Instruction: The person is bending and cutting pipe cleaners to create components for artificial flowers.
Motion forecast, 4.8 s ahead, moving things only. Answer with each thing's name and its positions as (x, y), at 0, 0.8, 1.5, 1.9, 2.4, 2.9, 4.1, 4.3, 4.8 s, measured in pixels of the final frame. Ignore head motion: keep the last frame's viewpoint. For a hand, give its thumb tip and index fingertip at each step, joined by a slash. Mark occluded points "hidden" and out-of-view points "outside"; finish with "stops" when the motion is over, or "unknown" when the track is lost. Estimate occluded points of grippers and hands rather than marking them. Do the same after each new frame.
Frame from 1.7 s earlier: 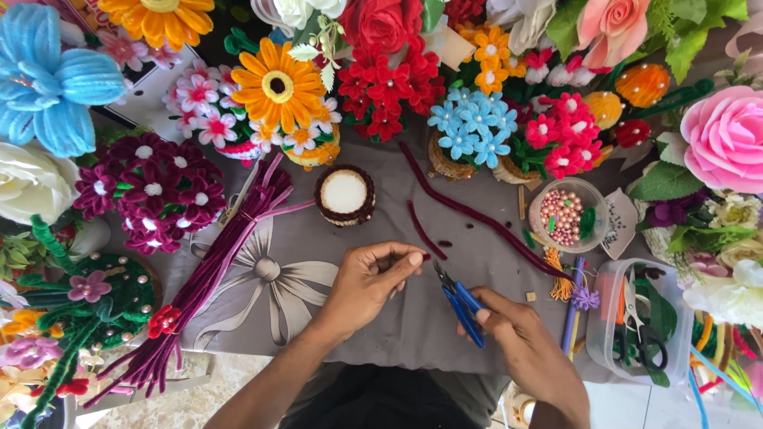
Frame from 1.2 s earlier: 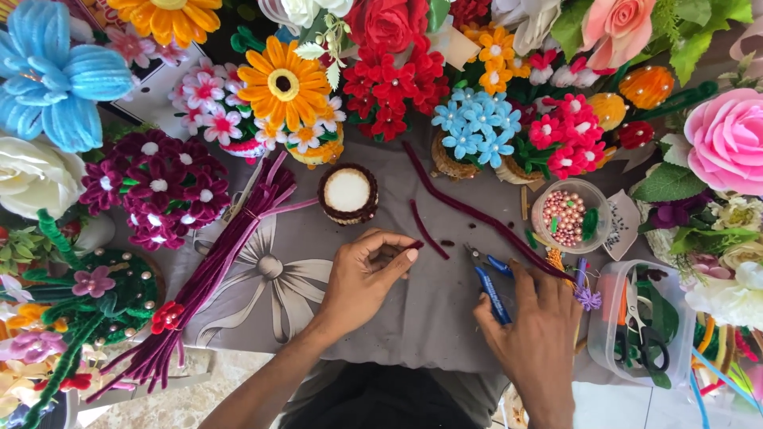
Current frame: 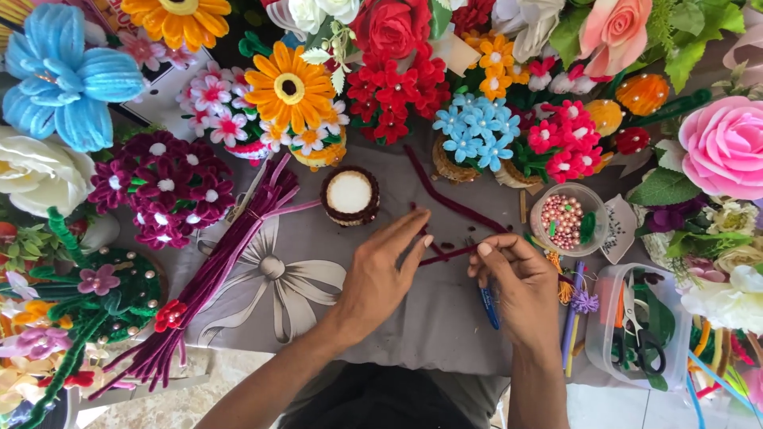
long maroon pipe cleaner: (449, 204) (449, 204) (449, 204) (449, 204) (450, 205) (451, 206) (452, 207) (452, 207) (492, 225)
long maroon pipe cleaner: (501, 230) (501, 230) (501, 230) (501, 230) hidden hidden hidden (422, 202) (470, 235)
short maroon pipe cleaner piece: (448, 255) (449, 263) (437, 274) (434, 272) hidden hidden hidden hidden (486, 253)
left hand: (430, 239)/(434, 215) (439, 264)/(449, 269) (437, 276)/(437, 280) (428, 273)/(427, 275) (401, 259)/(403, 254) (435, 266)/(441, 256) (459, 232)/(456, 219) (458, 232)/(453, 229) (453, 243)/(442, 239)
right hand: (482, 247)/(478, 247) (462, 266)/(460, 267) (443, 286)/(441, 266) (442, 286)/(439, 276) (474, 223)/(468, 219) (472, 218)/(467, 212) (472, 218)/(470, 210) (471, 218)/(467, 211) (512, 239)/(520, 230)

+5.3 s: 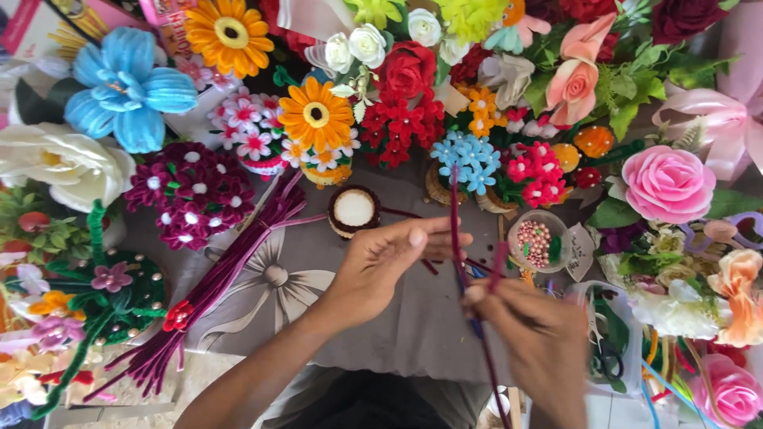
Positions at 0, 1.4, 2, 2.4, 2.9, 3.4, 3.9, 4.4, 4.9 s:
long maroon pipe cleaner: (471, 304) (398, 289) (408, 291) (412, 296) (419, 292) (415, 289) (418, 285) (427, 275) (426, 266)
short maroon pipe cleaner piece: (497, 265) (428, 252) (442, 264) (439, 270) (441, 268) (443, 264) (444, 267) (447, 264) (448, 259)
left hand: (427, 235)/(459, 225) (426, 271)/(429, 279) (433, 279)/(440, 281) (429, 291)/(435, 288) (441, 276)/(446, 275) (439, 277)/(443, 271) (436, 278)/(440, 271) (432, 278)/(434, 272) (429, 268)/(435, 272)
right hand: (475, 295)/(468, 290) (407, 293)/(397, 315) (439, 257)/(430, 266) (439, 259)/(432, 261) (443, 256)/(437, 255) (440, 262)/(435, 276) (446, 260)/(440, 278) (452, 249)/(445, 274) (454, 250)/(444, 264)

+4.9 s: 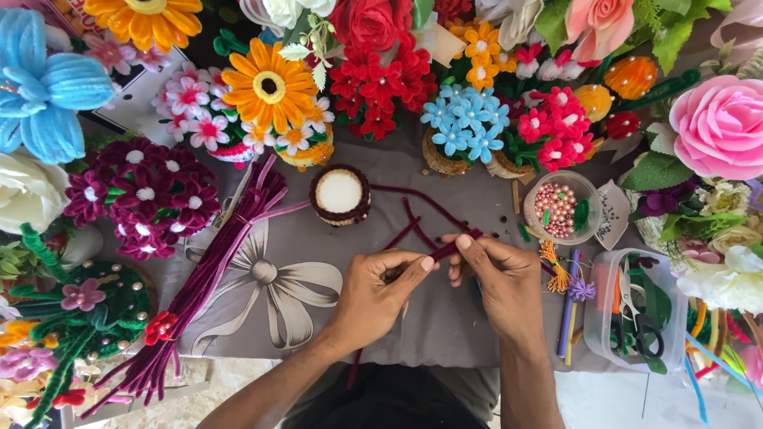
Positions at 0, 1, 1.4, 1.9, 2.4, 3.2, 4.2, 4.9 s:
blue-handled wire cutters: (535, 277) (535, 277) (535, 277) (535, 277) (535, 277) (481, 285) (465, 287) (458, 285)
long maroon pipe cleaner: (423, 263) (422, 266) (420, 266) (417, 267) (416, 267) (374, 280) (401, 261) (397, 267)
short maroon pipe cleaner piece: (452, 248) (471, 234) (475, 232) (474, 231) (474, 231) (447, 203) stops
left hand: (429, 261)/(437, 264) (432, 266)/(437, 262) (427, 264)/(431, 263) (424, 266)/(428, 268) (423, 268)/(428, 267) (389, 265)/(393, 268) (413, 255)/(414, 261) (412, 259)/(415, 265)
right hand: (458, 237)/(448, 254) (456, 234)/(450, 248) (462, 231)/(455, 247) (459, 231)/(452, 247) (457, 232)/(452, 247) (460, 229)/(473, 223) (461, 313)/(463, 273) (455, 307)/(454, 284)

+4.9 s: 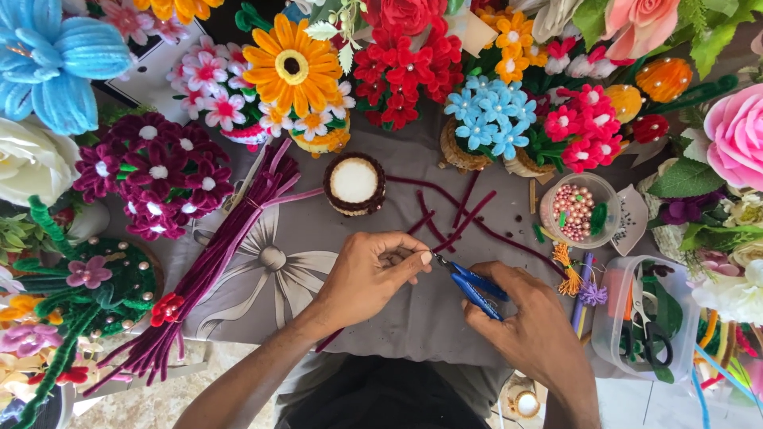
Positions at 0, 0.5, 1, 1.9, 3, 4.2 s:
blue-handled wire cutters: (472, 284) (475, 285) (479, 287) (451, 290) (483, 287) (483, 287)
long maroon pipe cleaner: (411, 262) (411, 262) (378, 299) (403, 297) (434, 271) (430, 274)
left hand: (428, 255)/(430, 261) (433, 256)/(431, 264) (439, 256)/(438, 265) (366, 206)/(373, 205) (429, 242)/(436, 236) (433, 248)/(446, 228)
right hand: (468, 306)/(466, 282) (473, 303)/(472, 294) (477, 300)/(484, 302) (438, 307)/(464, 260) (443, 267)/(442, 293) (439, 263)/(451, 293)

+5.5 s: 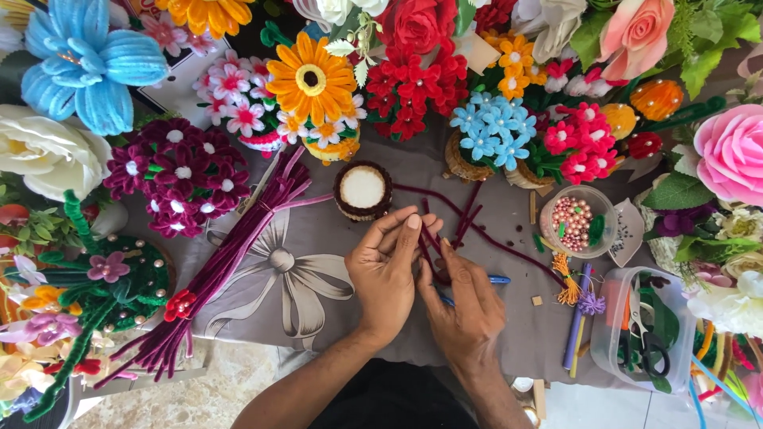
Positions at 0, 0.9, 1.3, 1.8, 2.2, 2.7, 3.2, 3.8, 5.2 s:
blue-handled wire cutters: (477, 282) (477, 282) (477, 282) (477, 282) (477, 282) (477, 282) (477, 282) (456, 296) (477, 295)
long maroon pipe cleaner: (433, 254) (426, 250) (422, 248) (419, 246) (420, 246) (423, 248) (430, 309) (402, 274) (422, 262)
left hand: (415, 224)/(419, 212) (407, 217)/(410, 205) (401, 217)/(405, 205) (398, 213)/(400, 201) (397, 213)/(400, 199) (398, 219)/(397, 203) (426, 314)/(430, 312) (413, 276)/(421, 276) (444, 263)/(449, 250)
right hand: (425, 260)/(446, 243) (429, 270)/(440, 253) (427, 273)/(436, 260) (426, 276)/(436, 263) (427, 276)/(436, 266) (433, 279)/(443, 267) (435, 318)/(442, 297) (455, 321)/(473, 273) (485, 290)/(447, 306)

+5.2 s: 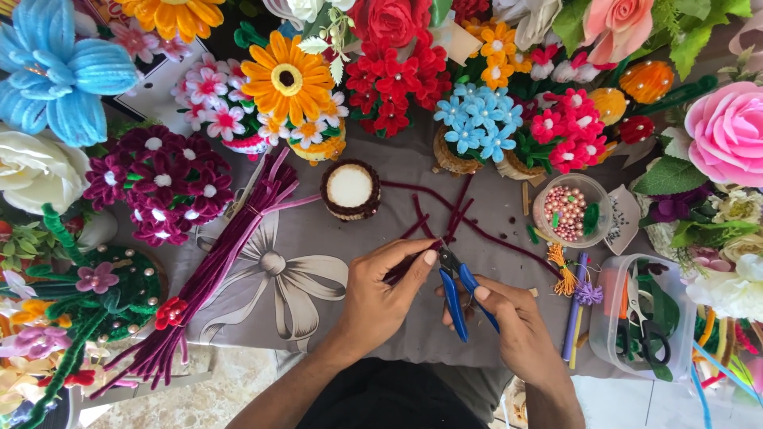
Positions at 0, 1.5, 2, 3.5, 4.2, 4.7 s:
blue-handled wire cutters: (460, 290) (448, 294) (448, 296) (447, 301) stops
long maroon pipe cleaner: (411, 259) (400, 254) (399, 256) (398, 259) (397, 260) (397, 266)
left hand: (432, 258)/(438, 245) (422, 255)/(428, 262) (421, 259)/(427, 264) (420, 262)/(426, 265) (422, 263)/(429, 266) (421, 270)/(429, 270)
right hand: (477, 284)/(440, 301) (469, 289)/(431, 303) (467, 291)/(431, 309) (467, 291)/(431, 310) (468, 288)/(434, 316) (468, 292)/(443, 331)

